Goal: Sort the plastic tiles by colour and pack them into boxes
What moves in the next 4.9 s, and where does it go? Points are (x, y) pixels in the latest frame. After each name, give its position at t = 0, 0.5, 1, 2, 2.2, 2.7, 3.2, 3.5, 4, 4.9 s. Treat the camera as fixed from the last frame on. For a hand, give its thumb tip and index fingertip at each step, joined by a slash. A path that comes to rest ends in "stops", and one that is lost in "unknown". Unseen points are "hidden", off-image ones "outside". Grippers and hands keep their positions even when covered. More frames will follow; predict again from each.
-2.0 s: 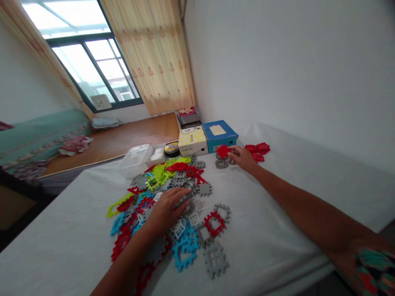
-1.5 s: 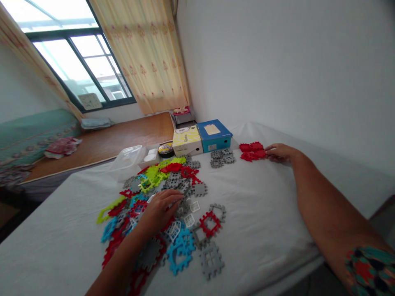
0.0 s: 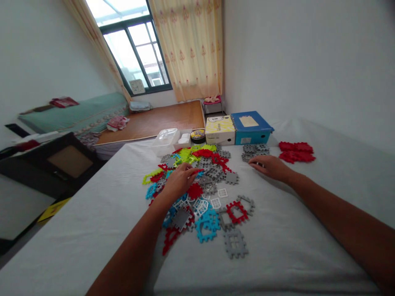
red plastic tile with small holes: hidden (223, 184) (299, 147) hidden hidden hidden hidden hidden hidden hidden
solid red square tile: (195, 191) (195, 191) (195, 191) (197, 184) (210, 181) (232, 175) hidden hidden hidden hidden
left hand: (198, 175)/(201, 171) (222, 190)/(223, 183) (199, 175)/(203, 172) (197, 180)/(202, 178) (205, 181)/(212, 172) (220, 192)/(225, 173) (207, 180)/(211, 174) (196, 172)/(201, 167) (203, 181)/(207, 169) (207, 169)/(205, 171)
right hand: (251, 166)/(248, 166) (233, 180)/(230, 179) (303, 148)/(305, 149) (253, 164)/(249, 163) (242, 175)/(238, 173) (240, 175)/(236, 176) unknown

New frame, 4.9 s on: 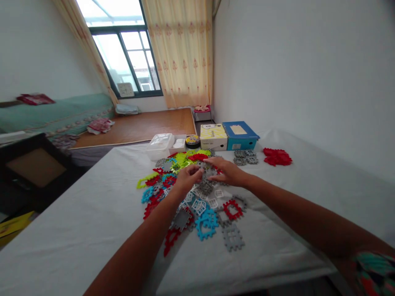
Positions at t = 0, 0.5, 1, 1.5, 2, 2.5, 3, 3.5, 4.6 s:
solid grey square tile: (226, 179) (226, 179) (226, 178) (239, 158) hidden hidden hidden hidden hidden
grey perforated tile: hidden hidden hidden hidden (211, 175) (229, 163) (250, 156) hidden hidden
grey perforated tile: hidden hidden hidden hidden hidden hidden hidden (211, 175) (254, 153)
left hand: (206, 170)/(203, 173) (189, 170)/(191, 166) (192, 183)/(196, 175) (193, 186)/(195, 181) (195, 187)/(200, 185) (193, 186)/(196, 184) (192, 186)/(196, 184) (194, 179)/(198, 177) (196, 182)/(202, 180)
right hand: (210, 180)/(203, 162) (230, 164)/(228, 162) (227, 184)/(221, 174) (237, 162)/(234, 157) (210, 183)/(208, 171) (227, 168)/(227, 159) (252, 161)/(247, 152) (215, 177)/(209, 171) (258, 152)/(259, 151)

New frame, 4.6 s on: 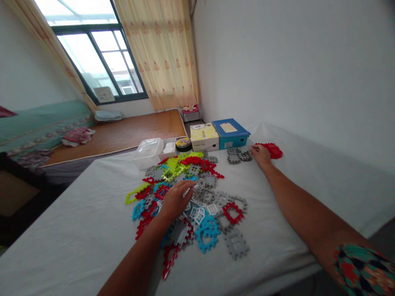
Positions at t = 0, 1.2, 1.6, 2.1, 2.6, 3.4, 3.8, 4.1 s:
grey cut-out tile: hidden (210, 179) (233, 153) (234, 152) hidden hidden hidden hidden
grey cut-out tile: hidden hidden hidden hidden (208, 180) (243, 152) hidden hidden
left hand: (192, 189)/(197, 186) (197, 196)/(199, 191) (196, 196)/(199, 191) (196, 197)/(199, 191) (190, 191)/(193, 187) (189, 191)/(193, 188) (187, 189)/(190, 182) (190, 191)/(194, 188)
right hand: (250, 148)/(250, 148) (216, 183)/(210, 175) (237, 156)/(234, 151) (243, 156)/(238, 155) (214, 182)/(210, 178) (242, 153)/(242, 148) (231, 161)/(229, 159) (208, 205)/(198, 191)

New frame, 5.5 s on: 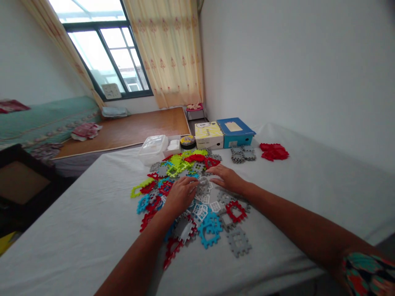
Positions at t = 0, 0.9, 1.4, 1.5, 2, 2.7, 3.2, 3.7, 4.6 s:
grey lattice tile: (208, 178) (249, 150) hidden hidden hidden hidden hidden hidden hidden
light grey square tile: (225, 198) (225, 198) (224, 195) (224, 195) (228, 166) (248, 150) hidden hidden hidden
grey open frame tile: (242, 205) (242, 205) (242, 205) (242, 205) (242, 205) (242, 205) (244, 204) (239, 189) (236, 145)
right hand: (211, 180)/(206, 174) (251, 151)/(250, 148) (224, 197)/(217, 192) (224, 197)/(219, 193) (233, 163)/(234, 161) (254, 148)/(252, 146) (244, 207)/(231, 194) (240, 186)/(238, 182) (238, 143)/(240, 143)

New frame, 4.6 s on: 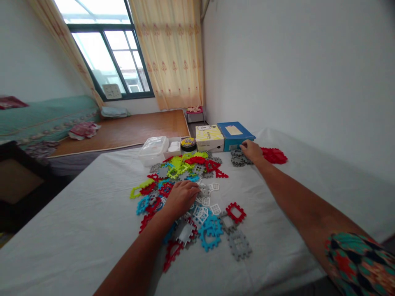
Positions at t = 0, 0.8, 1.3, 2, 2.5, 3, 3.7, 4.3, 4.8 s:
red square tile: (199, 161) (186, 173) (190, 171) (192, 166) (236, 147) (275, 152) hidden hidden hidden
grey plastic tile: hidden hidden hidden hidden hidden hidden (199, 179) (210, 160) (233, 155)
left hand: (196, 195)/(201, 193) (186, 184)/(190, 182) (185, 186)/(191, 179) (178, 179)/(183, 175) (182, 181)/(187, 178) (182, 182)/(187, 180) (183, 185)/(189, 182) stops
right hand: (238, 147)/(240, 146) (203, 181)/(195, 166) (198, 176)/(193, 168) (198, 172)/(196, 172) (240, 147)/(242, 146) (281, 149)/(282, 149) (203, 187)/(196, 175) (215, 166)/(213, 160) (227, 157)/(226, 153)

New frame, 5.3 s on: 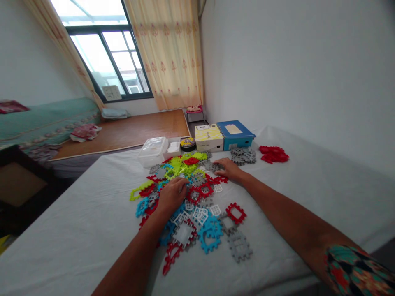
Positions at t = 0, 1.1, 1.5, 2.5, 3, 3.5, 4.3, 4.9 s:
grey plastic tile: hidden (198, 179) (201, 180) (245, 151) hidden hidden hidden hidden
grey square tile: hidden hidden hidden (208, 165) (209, 167) (235, 153) hidden hidden
right hand: (215, 173)/(213, 164) (207, 175)/(203, 169) (203, 180)/(199, 175) (250, 147)/(249, 143) (212, 173)/(209, 167) (236, 152)/(236, 148) (213, 193)/(205, 183) (206, 185)/(204, 183)

